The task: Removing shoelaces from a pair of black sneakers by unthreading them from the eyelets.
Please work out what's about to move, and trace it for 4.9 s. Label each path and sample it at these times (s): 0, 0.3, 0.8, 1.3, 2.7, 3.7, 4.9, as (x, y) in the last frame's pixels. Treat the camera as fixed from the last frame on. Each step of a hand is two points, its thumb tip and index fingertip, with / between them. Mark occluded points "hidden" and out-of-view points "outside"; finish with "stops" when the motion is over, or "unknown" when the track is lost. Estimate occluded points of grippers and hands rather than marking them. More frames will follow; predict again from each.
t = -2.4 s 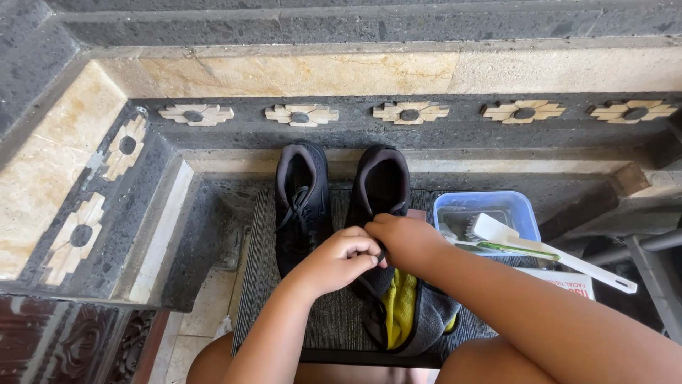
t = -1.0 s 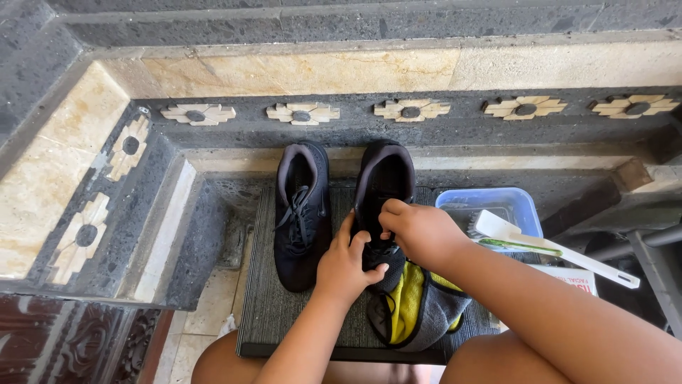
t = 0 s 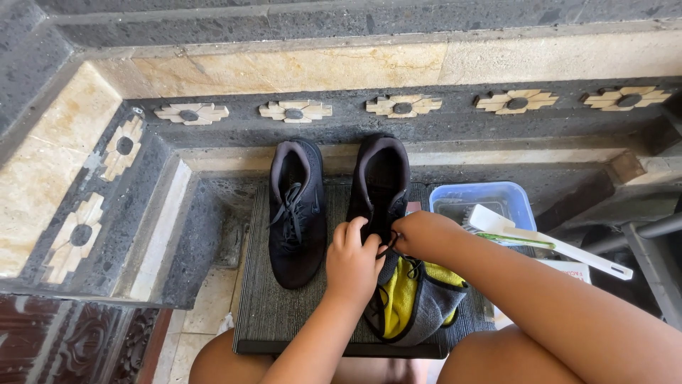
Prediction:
black shoelace: (390, 245) (388, 240) (387, 246) (380, 243) (388, 246) (389, 237) (409, 272)
left hand: (380, 245)/(374, 244) (377, 255)/(375, 249) (379, 255)/(374, 248) (382, 255)/(373, 253) (384, 257)/(372, 236) (385, 255)/(369, 231) (395, 232)/(386, 243)
right hand: (397, 241)/(405, 243) (391, 239)/(381, 231) (387, 258)/(385, 241) (380, 232)/(374, 242) (389, 244)/(383, 243) (394, 240)/(386, 237) (382, 228)/(376, 226)

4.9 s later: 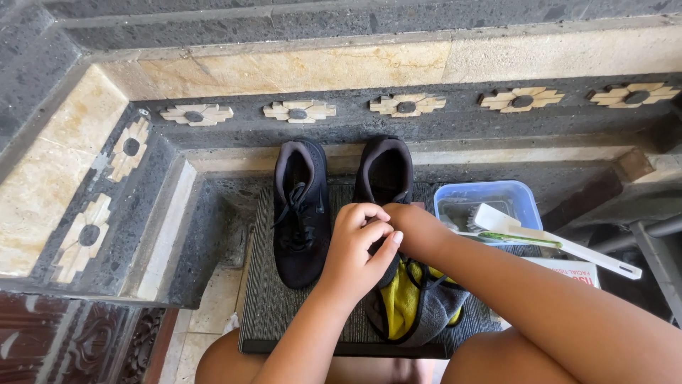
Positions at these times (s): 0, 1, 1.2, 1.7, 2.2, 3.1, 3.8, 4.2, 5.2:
black shoelace: (413, 273) (381, 211) (383, 207) (397, 242) (401, 243) (403, 239) (406, 229) (409, 184) (385, 175)
black sneaker: (383, 199) (380, 213) (380, 212) (383, 212) (383, 210) (384, 208) (384, 207) (378, 185) (389, 221)
left hand: (400, 233)/(390, 244) (381, 268)/(366, 236) (380, 268)/(367, 237) (371, 256)/(367, 239) (384, 240)/(381, 241) (386, 240)/(380, 242) (386, 243)/(379, 237) (405, 220)/(399, 210) (365, 154)/(386, 154)
right hand: (387, 228)/(380, 227) (396, 164)/(387, 180) (408, 161)/(395, 172) (395, 252)/(408, 237) (401, 240)/(403, 232) (397, 240)/(395, 232) (394, 218)/(393, 226) (403, 170)/(395, 165) (442, 151)/(414, 136)

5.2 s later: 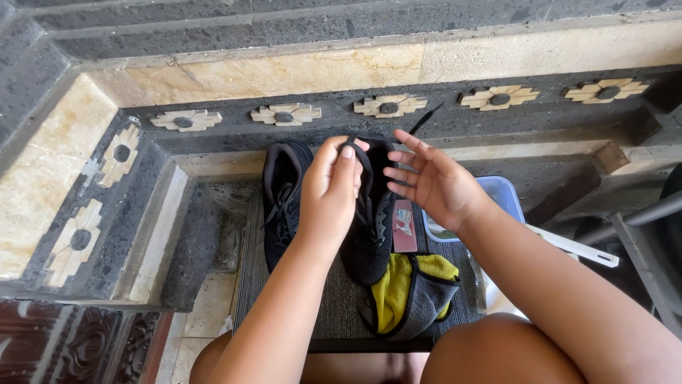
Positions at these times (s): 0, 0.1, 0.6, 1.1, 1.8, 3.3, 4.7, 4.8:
black shoelace: (364, 171) (367, 165) (387, 165) (389, 155) (388, 172) (374, 198) (383, 213) (389, 212)
left hand: (345, 151)/(365, 151) (351, 146)/(372, 144) (374, 139)/(393, 137) (367, 142)/(388, 135) (371, 139)/(393, 132) (354, 196)/(365, 201) (375, 210)/(382, 226) (395, 224)/(394, 239)
right hand: (422, 148)/(397, 134) (418, 149)/(387, 147) (386, 185)/(367, 190) (435, 181)/(413, 179) (409, 227)/(390, 247) (380, 204)/(399, 211) (394, 208)/(381, 227) (398, 200)/(381, 219)

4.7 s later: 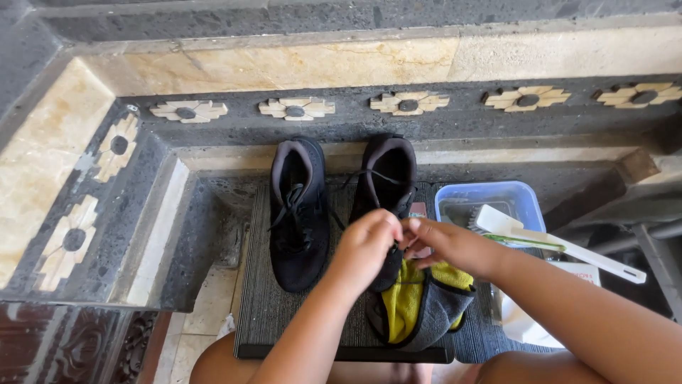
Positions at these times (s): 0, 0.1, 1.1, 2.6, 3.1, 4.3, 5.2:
black shoelace: (399, 222) (405, 220) (407, 256) (378, 208) (377, 208) (379, 210) (382, 214)
left hand: (390, 219)/(398, 236) (411, 234)/(409, 250) (398, 254)/(385, 238) (393, 260)/(387, 242) stops
right hand: (411, 218)/(394, 235) (415, 209)/(394, 226) (411, 241)/(411, 250) (383, 225)/(383, 221) (403, 229)/(394, 228) (386, 217)/(389, 218) (386, 216)/(391, 217)

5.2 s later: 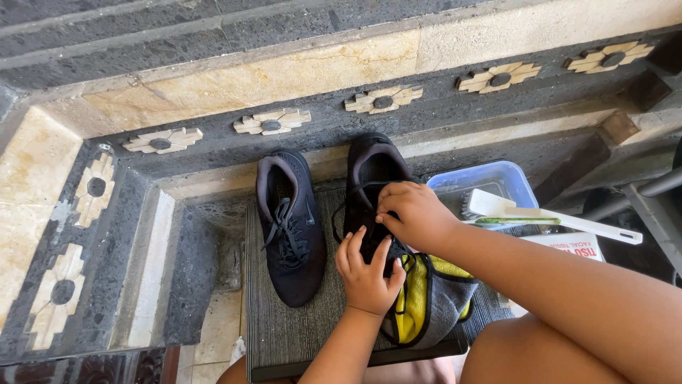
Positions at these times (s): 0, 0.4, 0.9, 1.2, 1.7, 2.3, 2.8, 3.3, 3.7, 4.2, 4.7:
black shoelace: (375, 215) (374, 216) (378, 223) (378, 222) (382, 222) (379, 200) (385, 224) (387, 224) (377, 215) (371, 210) (381, 220)
right hand: (380, 217)/(384, 217) (386, 233)/(392, 226) (384, 231)/(390, 226) (381, 227)/(387, 221) (392, 233)/(395, 226) (388, 198)/(385, 201) (390, 237)/(394, 227) (388, 230)/(387, 229) (380, 215)/(380, 218) (375, 211)/(381, 215) (384, 235)/(392, 227)

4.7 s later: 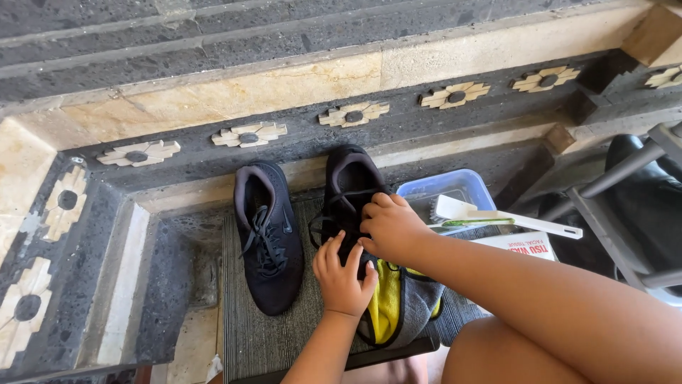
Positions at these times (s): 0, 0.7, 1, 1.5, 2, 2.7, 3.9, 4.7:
black shoelace: (356, 226) (348, 213) (349, 202) (352, 220) (356, 225) (360, 204) (356, 232) (354, 214)
left hand: (367, 264)/(360, 245) (370, 261)/(354, 241) (370, 264)/(360, 241) (369, 264)/(354, 242) (368, 262)/(361, 245) (370, 264)/(363, 244) (370, 264)/(361, 244) (370, 264)/(347, 238)
right hand: (360, 240)/(367, 233) (353, 216)/(356, 219) (351, 202)/(348, 203) (358, 238)/(365, 221) (362, 236)/(370, 234) (362, 204)/(364, 208) (362, 223)/(367, 226) (366, 190)/(366, 195)

